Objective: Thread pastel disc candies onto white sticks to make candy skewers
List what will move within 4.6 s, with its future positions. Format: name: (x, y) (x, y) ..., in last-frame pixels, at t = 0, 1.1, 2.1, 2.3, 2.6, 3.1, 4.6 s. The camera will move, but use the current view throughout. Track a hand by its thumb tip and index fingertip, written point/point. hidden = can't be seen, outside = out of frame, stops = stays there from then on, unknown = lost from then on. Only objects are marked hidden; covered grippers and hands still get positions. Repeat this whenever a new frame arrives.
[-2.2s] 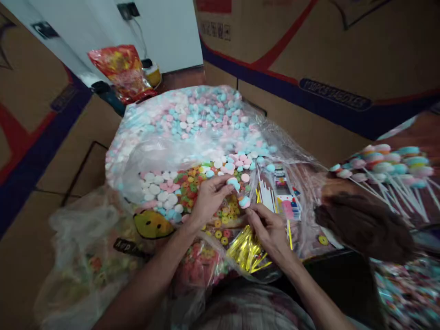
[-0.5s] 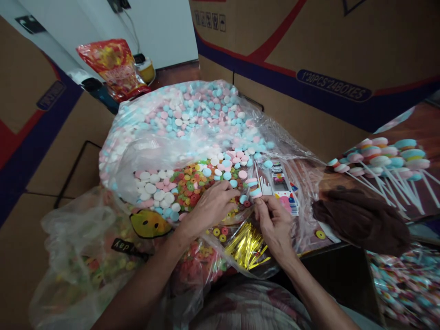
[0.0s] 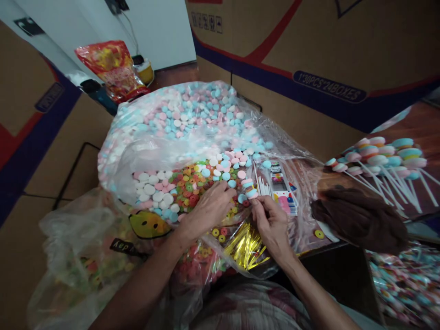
candy skewer on a white stick: (250, 192) (247, 192) (241, 195) (240, 195) (240, 197) (238, 197) (243, 192)
blue disc candy: (247, 184) (244, 185) (237, 189) (236, 189) (236, 190) (233, 191) (240, 186)
orange ring candy: hidden hidden (227, 179) (227, 179) (232, 184) (230, 184) (239, 181)
left hand: (230, 202)/(233, 202) (234, 193)/(236, 195) (233, 179)/(226, 181) (233, 178)/(227, 178) (235, 182)/(234, 182) (232, 179)/(231, 180) (226, 174)/(222, 175)
right hand: (254, 201)/(251, 208) (251, 202)/(248, 207) (246, 207)/(243, 211) (246, 206)/(243, 211) (245, 208)/(241, 210) (244, 209)/(239, 208) (250, 205)/(245, 205)

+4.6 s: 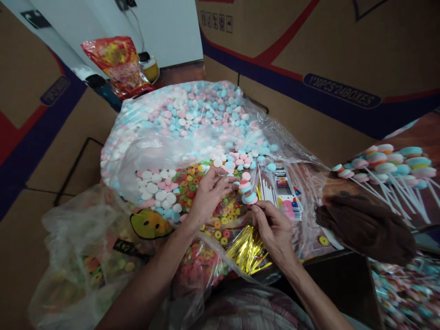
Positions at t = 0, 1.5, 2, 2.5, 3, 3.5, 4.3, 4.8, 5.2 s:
candy skewer on a white stick: (248, 194) (244, 199) (252, 201) (267, 191) (267, 191) (265, 190) (252, 194) (243, 199) (243, 199)
blue disc candy: (245, 188) (240, 193) (250, 197) (266, 186) (266, 186) (263, 187) (249, 190) (240, 195) (240, 194)
orange ring candy: (244, 183) (238, 190) (251, 186) (265, 182) (265, 182) (262, 182) (248, 186) (238, 191) (238, 190)
pink disc candy: hidden hidden hidden (248, 176) (249, 190) (245, 196) (233, 183) (230, 174) (231, 177)
left hand: (232, 175)/(227, 176) (241, 183)/(238, 178) (255, 189)/(256, 190) (245, 177)/(250, 178) (250, 191)/(251, 196) (248, 197)/(249, 198) (241, 181)/(237, 176) (233, 175)/(232, 168) (235, 178)/(234, 171)
right hand: (255, 208)/(249, 208) (250, 211)/(247, 217) (255, 210)/(253, 220) (269, 202)/(265, 212) (269, 202)/(265, 211) (266, 202)/(262, 211) (258, 207)/(254, 216) (250, 213)/(246, 217) (249, 212)/(246, 217)

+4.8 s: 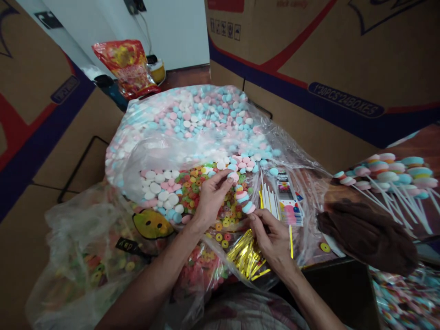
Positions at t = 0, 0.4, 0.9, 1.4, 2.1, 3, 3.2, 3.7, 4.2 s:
candy skewer on a white stick: (245, 202) (246, 202) (246, 200) (248, 201) (252, 202) (252, 197) (253, 197) (372, 180) (413, 176)
blue disc candy: (243, 198) (243, 197) (244, 196) (246, 198) (251, 200) (249, 193) (249, 194) (367, 175) hidden
orange ring candy: (241, 194) (241, 192) (242, 191) (246, 194) (250, 195) (247, 189) (247, 189) (361, 168) hidden
pink disc candy: (233, 177) (235, 180) (239, 183) (244, 188) (250, 191) (244, 183) (245, 184) (356, 162) hidden
left hand: (236, 178)/(235, 171) (238, 181)/(237, 174) (236, 181)/(238, 175) (242, 187)/(246, 182) (247, 192)/(252, 187) (240, 184)/(241, 178) (244, 186)/(244, 180) (249, 189)/(246, 182) (247, 191)/(246, 183)
right hand: (252, 216)/(248, 220) (251, 215)/(248, 220) (252, 214)/(250, 221) (253, 215)/(252, 224) (255, 212)/(253, 220) (266, 222)/(260, 226) (270, 222)/(264, 228) (403, 216)/(384, 219) outside/(436, 186)

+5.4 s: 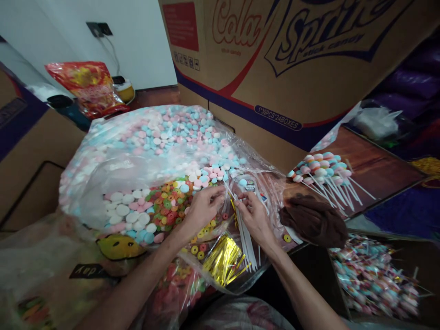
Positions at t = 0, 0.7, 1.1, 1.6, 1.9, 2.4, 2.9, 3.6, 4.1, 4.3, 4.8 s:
white lollipop stick: (232, 195) (269, 187) (247, 193) (240, 194) (239, 198) (240, 202) (239, 206) (226, 212) (226, 209) (225, 210) (223, 204)
left hand: (222, 196)/(227, 190) (234, 184)/(239, 182) (226, 179)/(231, 181) (220, 201)/(231, 197) (220, 194)/(224, 193) (225, 192)/(227, 196) (219, 204)/(226, 202) (220, 200)/(218, 193) (219, 199)/(218, 190) (218, 200)/(218, 191) (215, 198)/(218, 190)
right hand: (238, 200)/(238, 199) (264, 200)/(259, 209) (249, 206)/(244, 212) (246, 209)/(240, 204) (245, 212)/(239, 208) (246, 214)/(240, 211) (245, 217)/(243, 222) (234, 224)/(229, 223) (234, 221)/(228, 219) (234, 221)/(227, 218) (226, 211)/(221, 215)

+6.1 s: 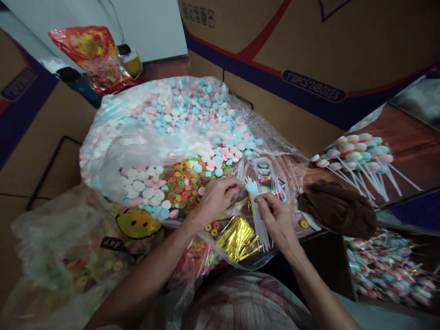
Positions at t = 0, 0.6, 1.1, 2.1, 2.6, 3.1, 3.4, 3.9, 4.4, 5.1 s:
white lollipop stick: (254, 193) (254, 195) (252, 195) (194, 257) (191, 227) (176, 242) (166, 228) (178, 223) (164, 224) (230, 212)
blue disc candy: (252, 187) (251, 189) (250, 189) (183, 246) (181, 219) (165, 234) (156, 214) (173, 211) (157, 213) (224, 204)
red ring candy: hidden hidden (227, 178) (93, 292) outside outside hidden hidden hidden hidden
small clear bag of red ring candies: (196, 258) (196, 258) (196, 258) (196, 258) (185, 262) (176, 272) (170, 280) (172, 269) (149, 261) (136, 249)
left hand: (235, 188)/(243, 189) (236, 189)/(242, 190) (232, 182)/(232, 183) (90, 271)/(86, 282) (102, 314)/(100, 321) outside (147, 285)/(144, 300) (164, 255)/(165, 266) (146, 247)/(155, 247) (205, 228)/(213, 226)
right hand: (257, 199)/(256, 206) (258, 201)/(257, 209) (257, 202)/(256, 209) (174, 305)/(182, 273) (194, 246)/(188, 249) (177, 257)/(172, 263) (155, 241)/(163, 253) (167, 235)/(170, 246) (158, 232)/(163, 246) (231, 219)/(228, 226)

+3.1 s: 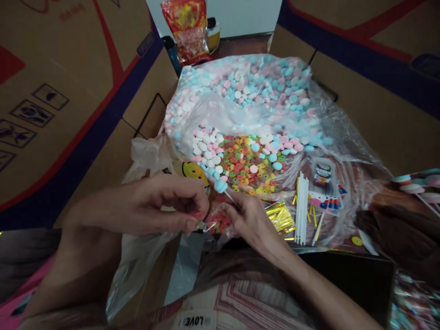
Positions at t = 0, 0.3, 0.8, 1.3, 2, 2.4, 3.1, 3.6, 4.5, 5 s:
white lollipop stick: (228, 194) (226, 180) (236, 179) (225, 176) (278, 191) (278, 191) (278, 198) (276, 196) (293, 189) (296, 188)
blue disc candy: (221, 185) (222, 166) (235, 168) (222, 165) (274, 182) (274, 184) (273, 190) (271, 189) (289, 183) (293, 184)
red ring candy: (195, 216) hidden hidden hidden hidden (258, 187) (264, 179) (266, 177) (286, 178) (292, 180)
small clear bag of red ring candies: (217, 218) (218, 219) (219, 213) (203, 200) (201, 186) stops
left hand: (196, 222)/(194, 228) (215, 208)/(211, 216) (219, 199)/(216, 207) (203, 189)/(208, 193) (245, 197)/(251, 199) (264, 188)/(261, 191) (269, 182)/(263, 180) (271, 173)/(267, 180) (257, 168)/(265, 170) (252, 168)/(257, 171)
right hand: (227, 205)/(221, 209) (217, 185)/(219, 197) (227, 184)/(225, 194) (220, 179)/(220, 192) (278, 197)/(271, 203) (285, 199)/(275, 197) (289, 204)/(279, 201) (282, 202)/(274, 204) (293, 190)/(288, 202) (297, 190)/(292, 202)

